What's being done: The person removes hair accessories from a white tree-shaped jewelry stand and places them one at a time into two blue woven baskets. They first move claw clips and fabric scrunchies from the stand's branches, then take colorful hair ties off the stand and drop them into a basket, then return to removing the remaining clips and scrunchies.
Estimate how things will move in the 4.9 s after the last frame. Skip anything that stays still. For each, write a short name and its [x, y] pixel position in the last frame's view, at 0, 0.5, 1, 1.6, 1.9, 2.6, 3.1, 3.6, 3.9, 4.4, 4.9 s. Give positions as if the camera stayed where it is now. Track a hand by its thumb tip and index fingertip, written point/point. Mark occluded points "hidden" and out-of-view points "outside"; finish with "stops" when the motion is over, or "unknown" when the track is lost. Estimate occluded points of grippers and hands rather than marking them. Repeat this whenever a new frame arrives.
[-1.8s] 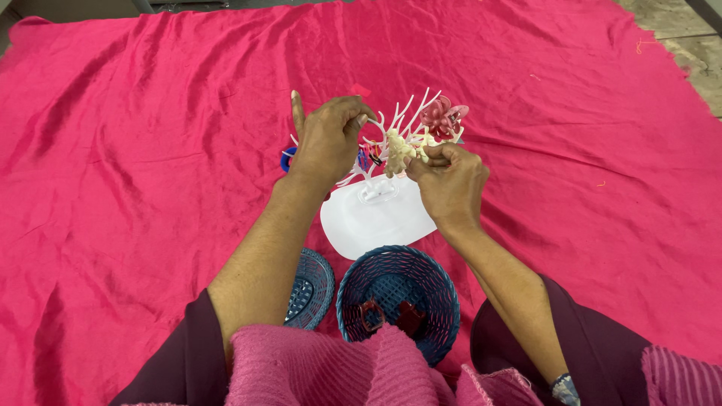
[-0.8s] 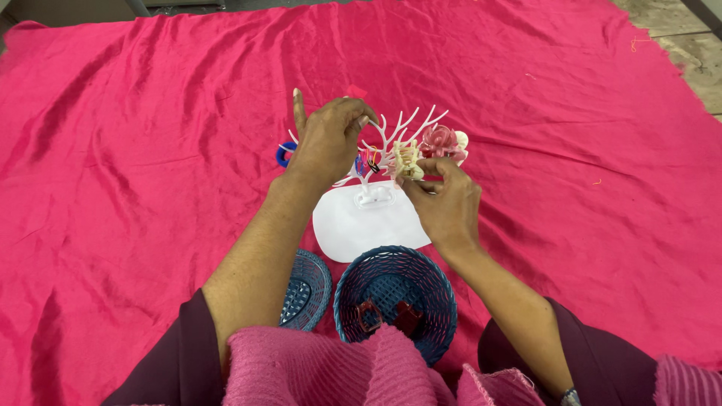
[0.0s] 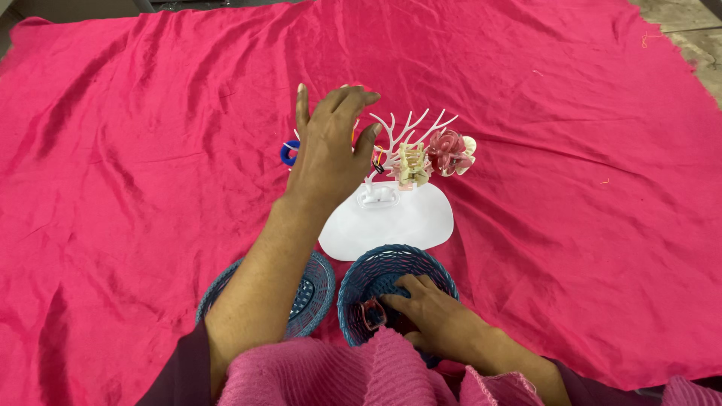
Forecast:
maroon curved claw clip: [400, 320] [402, 318] [415, 278] [393, 274] [400, 262] [454, 179] [457, 110] [439, 119] [448, 122] stops
maroon rectangular claw clip: [372, 314] [372, 314] [372, 314] [372, 314] [372, 314] [372, 314] [372, 314] [372, 314] [372, 314] [381, 303] [389, 294]
left hand: [376, 129]/[376, 96] [406, 266]/[405, 256] [414, 320]/[415, 263] [406, 280]/[400, 273] [402, 254]/[392, 265] [366, 166]/[351, 156] [389, 171]/[382, 105] [387, 176]/[379, 106] [391, 176]/[383, 101] [393, 292]/[397, 267] [407, 322]/[392, 298]
right hand: [408, 339]/[381, 296] [409, 342]/[390, 306] [410, 289]/[408, 267] [405, 302]/[392, 248] [401, 289]/[387, 246] [462, 203]/[468, 161] [473, 124]/[472, 88] [453, 131]/[437, 90] [450, 136]/[452, 69] [413, 307]/[405, 277] [406, 332]/[399, 310]

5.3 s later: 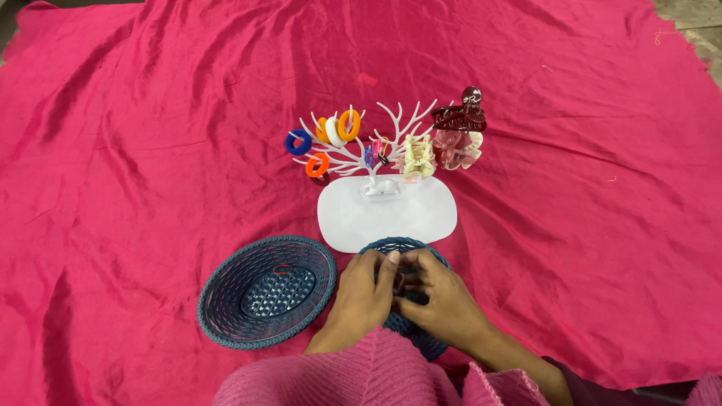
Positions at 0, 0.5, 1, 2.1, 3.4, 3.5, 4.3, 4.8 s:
maroon rectangular claw clip: [398, 282] [404, 241] [408, 170] [410, 87] [415, 87] [415, 97] [415, 98] [426, 104]
left hand: [396, 254]/[389, 266] [403, 225]/[400, 225] [378, 175]/[398, 179] [368, 165]/[346, 104] [362, 172]/[343, 107] [361, 173]/[342, 108] [360, 170]/[344, 109] [380, 246]/[394, 216]
right hand: [390, 300]/[394, 265] [410, 246]/[400, 225] [431, 199]/[427, 175] [448, 95]/[423, 62] [426, 72]/[409, 58] [427, 82]/[407, 70] [441, 90]/[402, 70] [421, 240]/[411, 218]

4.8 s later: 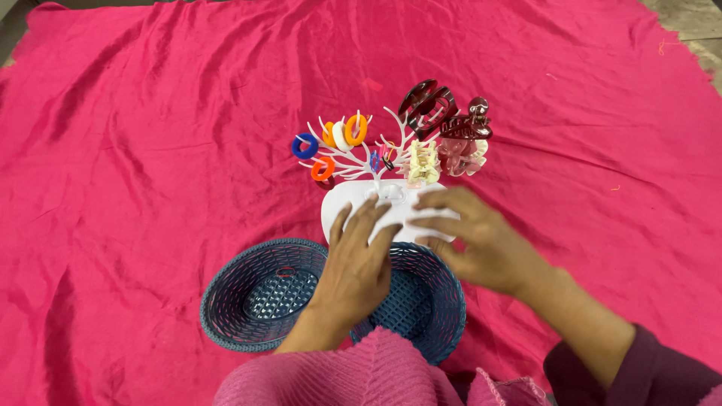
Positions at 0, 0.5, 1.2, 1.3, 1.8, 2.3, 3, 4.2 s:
round blue woven basket: [405, 300] [405, 300] [405, 300] [405, 300] [405, 300] [411, 306] [480, 277] [489, 269]
oval blue woven basket: [270, 295] [270, 295] [270, 295] [270, 295] [270, 295] [273, 297] [342, 303] [349, 304]
left hand: [382, 253]/[396, 223] [395, 309]/[393, 294] [385, 307]/[386, 298] [381, 308]/[384, 298] [361, 286]/[364, 263] [347, 308]/[320, 283] [387, 348]/[390, 313] [318, 175]/[274, 152]
right hand: [423, 247]/[413, 225] [429, 338]/[408, 310] [423, 318]/[412, 310] [423, 316]/[412, 309] [424, 292]/[417, 280] [449, 284]/[452, 275] [519, 265]/[529, 253] [461, 216]/[459, 206]

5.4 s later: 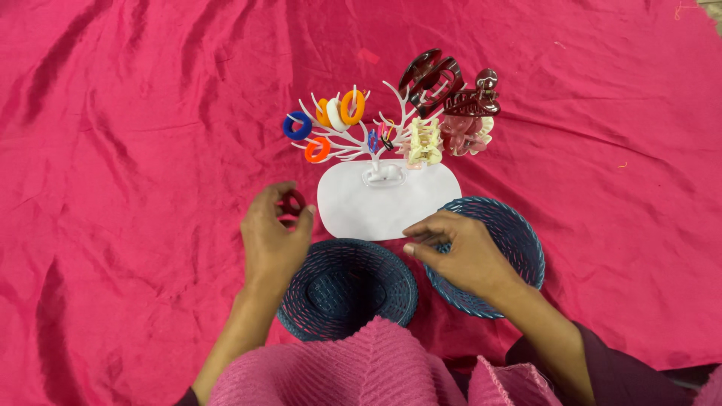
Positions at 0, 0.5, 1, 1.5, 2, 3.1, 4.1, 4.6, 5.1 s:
maroon hair tie: [291, 204] [325, 245] [355, 281] stops
neon red-orange hair tie: [317, 149] [317, 149] [317, 149] [316, 151] [310, 147] [284, 133] [357, 248] [360, 268] [360, 268]
left hand: [309, 210]/[292, 188] [346, 301]/[354, 266] [335, 229]/[328, 213] [311, 154]/[302, 154] [290, 164]/[283, 161] [281, 135]/[275, 135] [306, 220]/[306, 205] [290, 245]/[286, 238] [298, 250]/[296, 242]
right hand: [408, 250]/[407, 234] [383, 270]/[379, 244] [390, 261]/[389, 234] [385, 263]/[384, 230] [386, 262]/[386, 231] [384, 262]/[384, 229] [346, 250]/[337, 245] [310, 159]/[309, 157] [294, 125]/[302, 127]

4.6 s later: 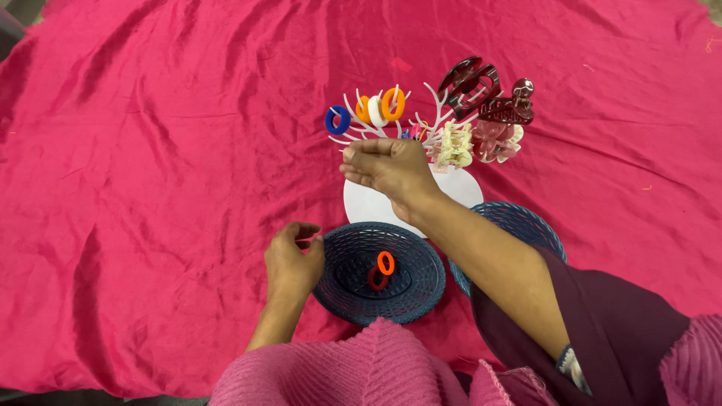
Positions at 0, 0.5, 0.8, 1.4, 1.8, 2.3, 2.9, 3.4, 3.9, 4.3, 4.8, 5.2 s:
royal blue hair tie: [337, 120] [337, 116] [310, 107] [371, 262] [352, 274] stops
yellow-orange hair tie: [393, 105] [393, 105] [393, 105] [393, 105] [393, 105] [393, 105] [389, 95] [369, 241] [346, 264] stops
white hair tie: [377, 111] [377, 111] [377, 111] [377, 111] [377, 111] [377, 111] [377, 111] [377, 111] [372, 112] [375, 104] [362, 218] [383, 259]
left hand: [317, 236]/[314, 229] [325, 242]/[323, 234] [325, 242]/[325, 235] [327, 244]/[328, 235] stops
right hand: [349, 152]/[347, 151] [334, 118]/[342, 121] [314, 112]/[309, 117] [376, 274]/[384, 261] [362, 183]/[358, 184] [377, 118]/[371, 125] [384, 103]/[388, 109] [374, 249]/[378, 244] [382, 124]/[371, 136] [380, 105]/[373, 116] [376, 222]/[373, 223] [371, 168]/[375, 148]

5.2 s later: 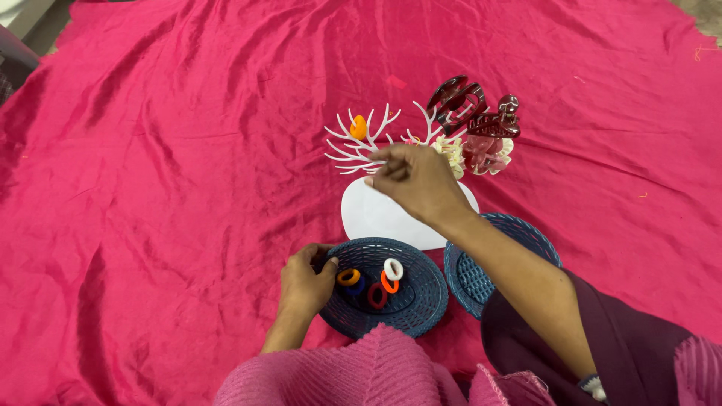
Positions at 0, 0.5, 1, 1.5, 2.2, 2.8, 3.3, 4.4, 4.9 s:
yellow-orange hair tie: [358, 127] [357, 127] [354, 118] [362, 235] [392, 304] stops
thin blue elastic band: [399, 156] [399, 156] [399, 156] [399, 156] [399, 156] [397, 152] [399, 144] [366, 276] [366, 276]
right hand: [369, 182]/[373, 162] [352, 144]/[361, 110] [348, 125]/[354, 106] [359, 246]/[358, 227] [398, 176]/[394, 181] [396, 159]/[395, 162] [399, 152]/[396, 153] [388, 236]/[389, 235] [402, 175]/[398, 177]

